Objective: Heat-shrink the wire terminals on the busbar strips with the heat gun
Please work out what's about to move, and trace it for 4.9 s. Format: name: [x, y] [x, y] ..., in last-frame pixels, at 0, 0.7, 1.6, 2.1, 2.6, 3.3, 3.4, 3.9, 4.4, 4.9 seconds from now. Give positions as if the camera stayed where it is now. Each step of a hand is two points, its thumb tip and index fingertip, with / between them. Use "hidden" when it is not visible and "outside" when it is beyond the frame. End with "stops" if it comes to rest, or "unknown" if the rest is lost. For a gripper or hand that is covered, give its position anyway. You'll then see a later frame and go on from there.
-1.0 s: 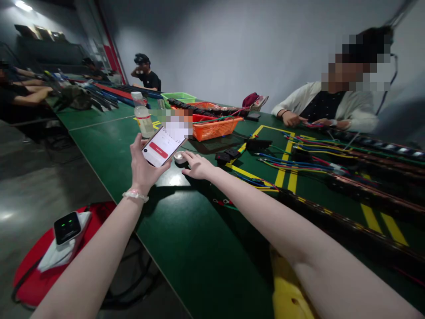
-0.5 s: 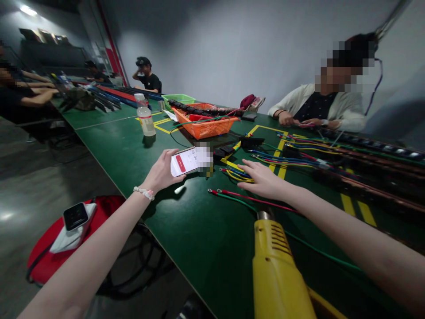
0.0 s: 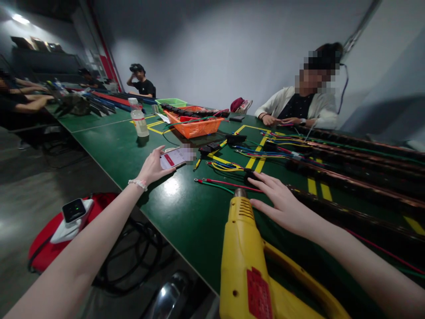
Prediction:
yellow heat gun: [249, 266] [238, 261] [276, 260] [242, 246] [231, 248] [279, 268] [276, 267] [219, 231] [186, 219] [191, 222]
left hand: [174, 169]/[165, 146] [218, 184]/[219, 180] [214, 177]/[205, 186] [209, 168]/[199, 179] [211, 180]/[202, 179] [211, 172]/[207, 176] [211, 171]/[206, 177] [211, 171]/[203, 181] [212, 174]/[203, 181] [208, 171]/[200, 180]
right hand: [252, 198]/[247, 180] outside/[262, 277] outside [274, 313]/[293, 297] [267, 308]/[287, 288] outside outside [247, 288]/[264, 288] [204, 267]/[223, 259] [211, 279]/[234, 271]

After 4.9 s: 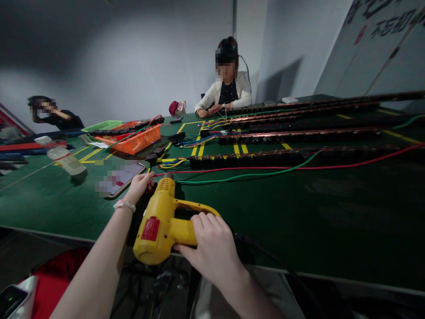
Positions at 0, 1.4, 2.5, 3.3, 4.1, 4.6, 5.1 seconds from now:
yellow heat gun: [159, 223] [203, 218] [148, 226] [191, 218] [220, 216] [180, 216] [150, 224]
right hand: [177, 247]/[191, 230] [216, 245]/[236, 232] [161, 253]/[181, 233] [207, 240]/[222, 227] [242, 237]/[251, 222] [201, 238]/[210, 225] [170, 248]/[183, 230]

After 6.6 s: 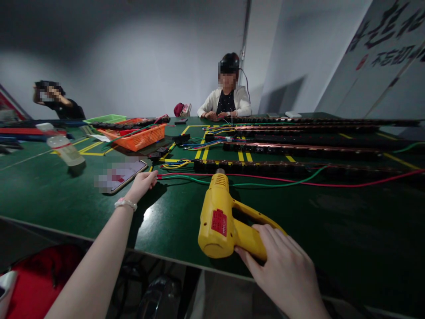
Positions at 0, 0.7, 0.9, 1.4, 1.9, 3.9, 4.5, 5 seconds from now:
yellow heat gun: [220, 219] [182, 215] [169, 217] [151, 220] [155, 221] [208, 225] [207, 226] [173, 228]
right hand: [241, 244]/[252, 229] [200, 239]/[212, 231] [186, 241]/[198, 231] [165, 247]/[181, 229] [171, 247]/[186, 233] [227, 252]/[241, 237] [228, 251]/[240, 236] [193, 249]/[207, 230]

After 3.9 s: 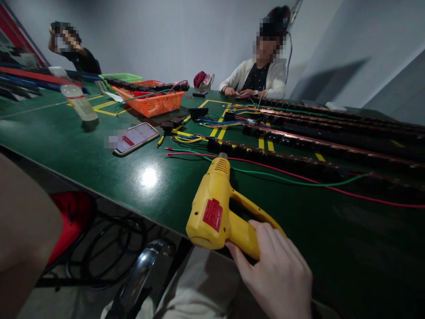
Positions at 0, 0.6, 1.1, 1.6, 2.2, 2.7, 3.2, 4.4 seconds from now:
yellow heat gun: [216, 208] [215, 209] [179, 204] [162, 198] [187, 218] [204, 247] [200, 234] [198, 215]
black busbar strip with coloured wires: [319, 172] [319, 172] [319, 172] [319, 172] [320, 172] [327, 188] [324, 186] [321, 182]
right hand: [232, 240]/[250, 229] [235, 240]/[249, 228] [198, 229]/[214, 213] [180, 222]/[197, 208] [210, 243]/[225, 223] [233, 277]/[246, 245] [224, 255]/[238, 237] [217, 198]/[210, 186]

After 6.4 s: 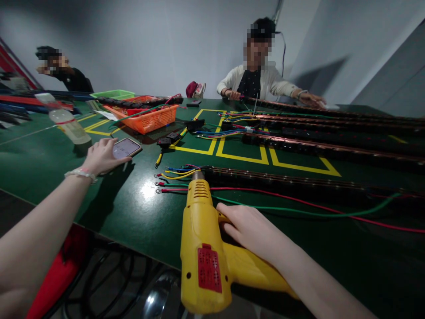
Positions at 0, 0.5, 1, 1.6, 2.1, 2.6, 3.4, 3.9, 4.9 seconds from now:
smartphone: [122, 151] [113, 157] stops
yellow heat gun: [206, 250] [206, 249] [200, 246] [155, 252] [184, 258] [215, 273] [193, 248] [160, 252] [204, 266]
black busbar strip with coloured wires: [333, 191] [337, 193] [333, 199] [341, 203] [348, 203] [356, 205] [350, 204] [349, 206] [359, 208]
left hand: [133, 158]/[121, 141] [163, 178]/[163, 179] [154, 178]/[158, 177] [149, 177]/[154, 178] [148, 175]/[152, 176] [150, 177]/[153, 176] stops
right hand: [226, 222]/[220, 221] [223, 221]/[219, 220] [216, 222]/[212, 220] [176, 223]/[176, 221] [202, 228]/[201, 227] [231, 237]/[228, 240] [210, 223]/[206, 222] [181, 224]/[181, 220] [217, 234]/[216, 231]

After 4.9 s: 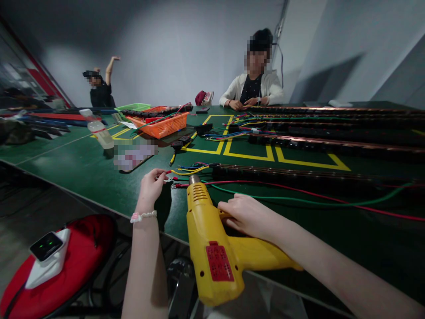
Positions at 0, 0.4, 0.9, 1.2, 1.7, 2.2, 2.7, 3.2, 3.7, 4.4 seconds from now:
yellow heat gun: [213, 245] [229, 251] [228, 228] [212, 224] [182, 226] [172, 230] [198, 240] [223, 252] [229, 228] [192, 224]
left hand: [166, 173]/[167, 173] [167, 174]/[168, 174] [166, 174]/[168, 174] [165, 172]/[169, 172] [164, 169]/[168, 170] [166, 171]/[167, 172] [167, 173]/[167, 173] [168, 175]/[169, 175] [167, 174]/[169, 175] [162, 165]/[166, 163]
right hand: [224, 219]/[224, 216] [240, 222]/[239, 223] [239, 209]/[236, 210] [225, 205]/[221, 204] [199, 206]/[199, 204] [189, 207]/[191, 205] [212, 216]/[213, 213] [237, 222]/[236, 223] [241, 211]/[239, 211] [209, 206]/[208, 205]

